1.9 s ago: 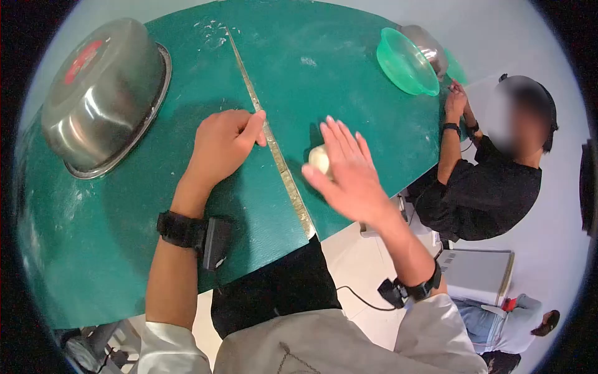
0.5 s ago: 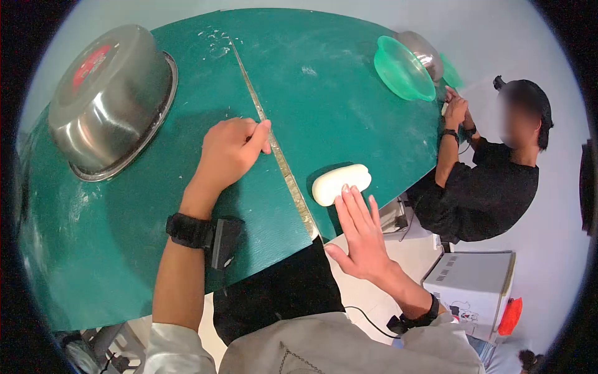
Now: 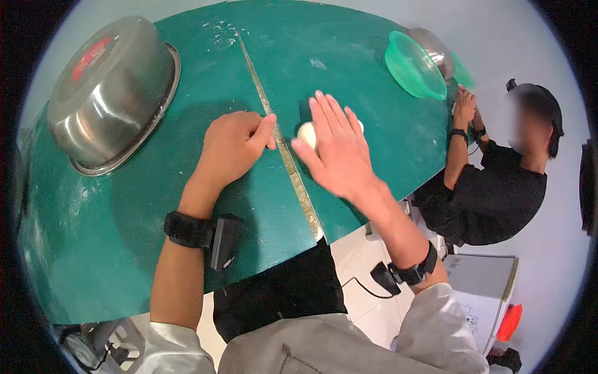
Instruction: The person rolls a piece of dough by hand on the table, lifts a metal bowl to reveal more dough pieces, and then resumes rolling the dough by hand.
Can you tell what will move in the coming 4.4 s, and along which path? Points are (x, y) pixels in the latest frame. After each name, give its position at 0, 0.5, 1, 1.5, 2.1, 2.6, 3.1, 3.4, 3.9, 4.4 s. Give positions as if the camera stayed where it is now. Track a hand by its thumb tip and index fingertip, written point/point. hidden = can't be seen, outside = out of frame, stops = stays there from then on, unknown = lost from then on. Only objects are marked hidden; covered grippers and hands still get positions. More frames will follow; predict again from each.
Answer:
piece of white dough: (330, 132) (316, 102) (314, 97) (326, 106) (365, 143) (342, 135) (332, 122) (334, 114) (331, 107) (340, 143)
right hand: (294, 145)/(316, 99) (274, 64)/(300, 39) (286, 46)/(297, 38) (280, 100)/(292, 76) (376, 114)/(356, 108) (329, 141)/(335, 116) (325, 114)/(327, 109) (301, 74)/(312, 68) (296, 43)/(303, 42) (330, 117)/(323, 109)

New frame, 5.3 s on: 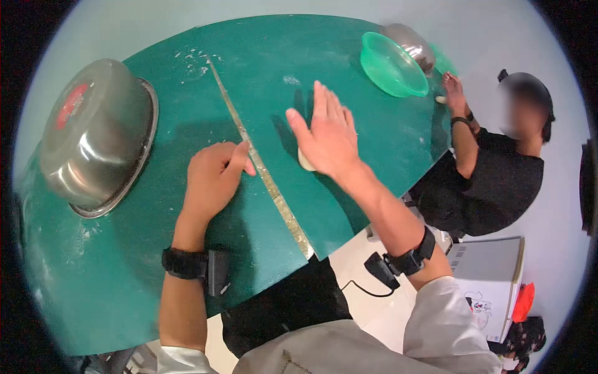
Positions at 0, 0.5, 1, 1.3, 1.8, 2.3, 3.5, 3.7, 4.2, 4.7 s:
piece of white dough: (318, 152) (306, 121) (316, 148) (327, 169) (315, 150) (304, 134) (331, 200) (337, 210) (315, 173) (304, 135)
right hand: (290, 115)/(322, 87) (271, 62)/(290, 41) (294, 104)/(299, 88) (319, 166)/(319, 133) unknown

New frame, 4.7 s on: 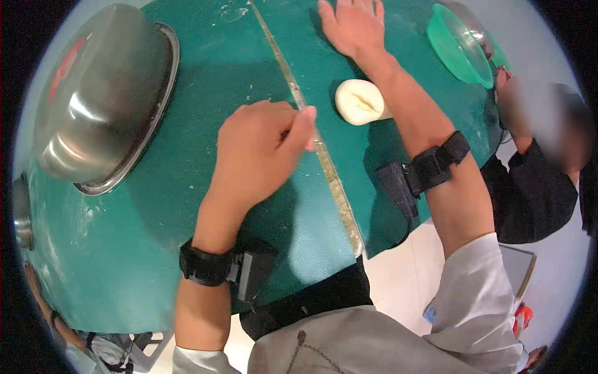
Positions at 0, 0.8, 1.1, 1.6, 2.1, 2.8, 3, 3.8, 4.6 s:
piece of white dough: (364, 102) (389, 155) (391, 153) (432, 165) (391, 148) (385, 141) (392, 188) (383, 147) (362, 87)
left hand: (314, 113)/(299, 143) (309, 113)/(297, 141) (304, 112)/(292, 139) (308, 113)/(294, 142) (307, 114)/(299, 142) (311, 115)/(297, 142) (302, 111)/(291, 141) stops
right hand: (324, 4)/outside (411, 33)/(394, 30) (370, 170)/(363, 138) (432, 150)/(447, 119) (364, 77)/(372, 98) (358, 73)/(366, 75) (358, 130)/(364, 114) (353, 102)/(366, 99) (332, 39)/(345, 44)

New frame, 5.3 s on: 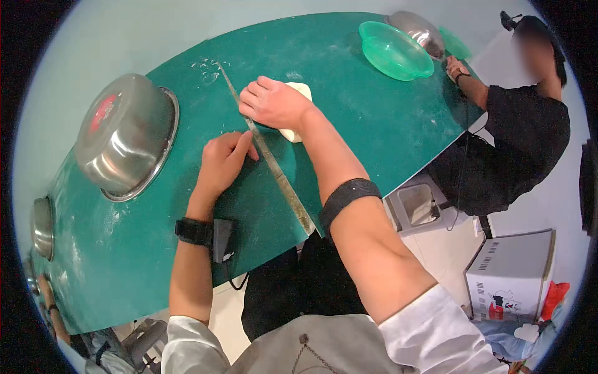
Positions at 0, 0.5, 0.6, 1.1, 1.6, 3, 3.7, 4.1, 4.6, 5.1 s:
piece of white dough: (295, 112) (295, 112) (294, 112) (288, 122) (291, 119) (290, 121) (316, 164) (301, 136) (289, 109) (295, 128)
right hand: (254, 109)/(249, 104) (253, 108)/(247, 104) (253, 109)/(247, 104) (258, 98)/(257, 93) (262, 92)/(271, 89) (256, 105)/(262, 93) (315, 223)/(308, 161) (287, 142)/(283, 109) (261, 80)/(273, 53) (286, 146)/(287, 108)

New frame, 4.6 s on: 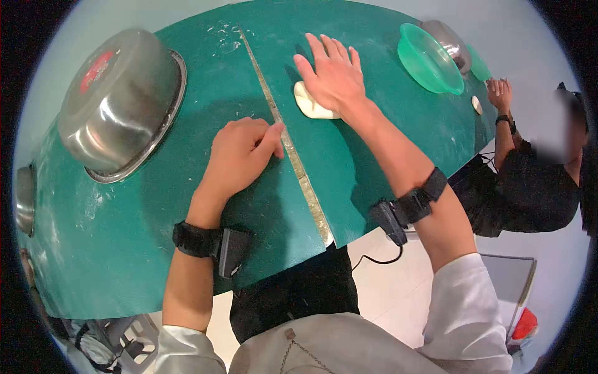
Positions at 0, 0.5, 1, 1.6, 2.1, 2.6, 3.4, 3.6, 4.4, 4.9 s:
piece of white dough: (320, 100) (332, 127) (364, 172) (334, 122) (349, 147) (357, 169) (338, 162) (354, 180) (335, 127) (337, 163)
left hand: (282, 128)/(271, 152) (278, 128)/(271, 152) (278, 128)/(272, 153) (275, 127)/(268, 151) (276, 130)/(268, 154) (274, 128)/(267, 153) (276, 125)/(272, 148) (273, 127)/(268, 151) (273, 119)/(268, 146) (272, 121)/(269, 147)
right hand: (295, 60)/(313, 33) (318, 146)/(327, 101) (369, 163)/(363, 130) (297, 81)/(314, 86) (337, 96)/(335, 114) (324, 153)/(334, 136) (335, 165)/(335, 135) (365, 201)/(366, 173) (295, 68)/(305, 63) (324, 168)/(323, 123)

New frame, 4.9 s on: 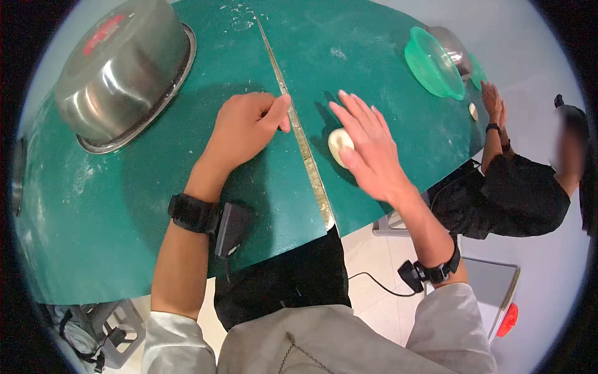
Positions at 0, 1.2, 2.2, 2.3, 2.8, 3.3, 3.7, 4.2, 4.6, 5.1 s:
piece of white dough: (347, 147) (329, 93) (359, 141) (358, 137) (368, 146) (371, 130) (374, 143) (370, 140) (364, 114) (368, 139)
right hand: (334, 150)/(335, 106) (306, 48)/(321, 28) (355, 110)/(361, 113) (346, 110)/(349, 109) (367, 105)/(371, 111) (340, 78)/(353, 88) (363, 147)/(369, 135) (370, 103)/(372, 104) (339, 58)/(350, 39) (360, 141)/(364, 99)

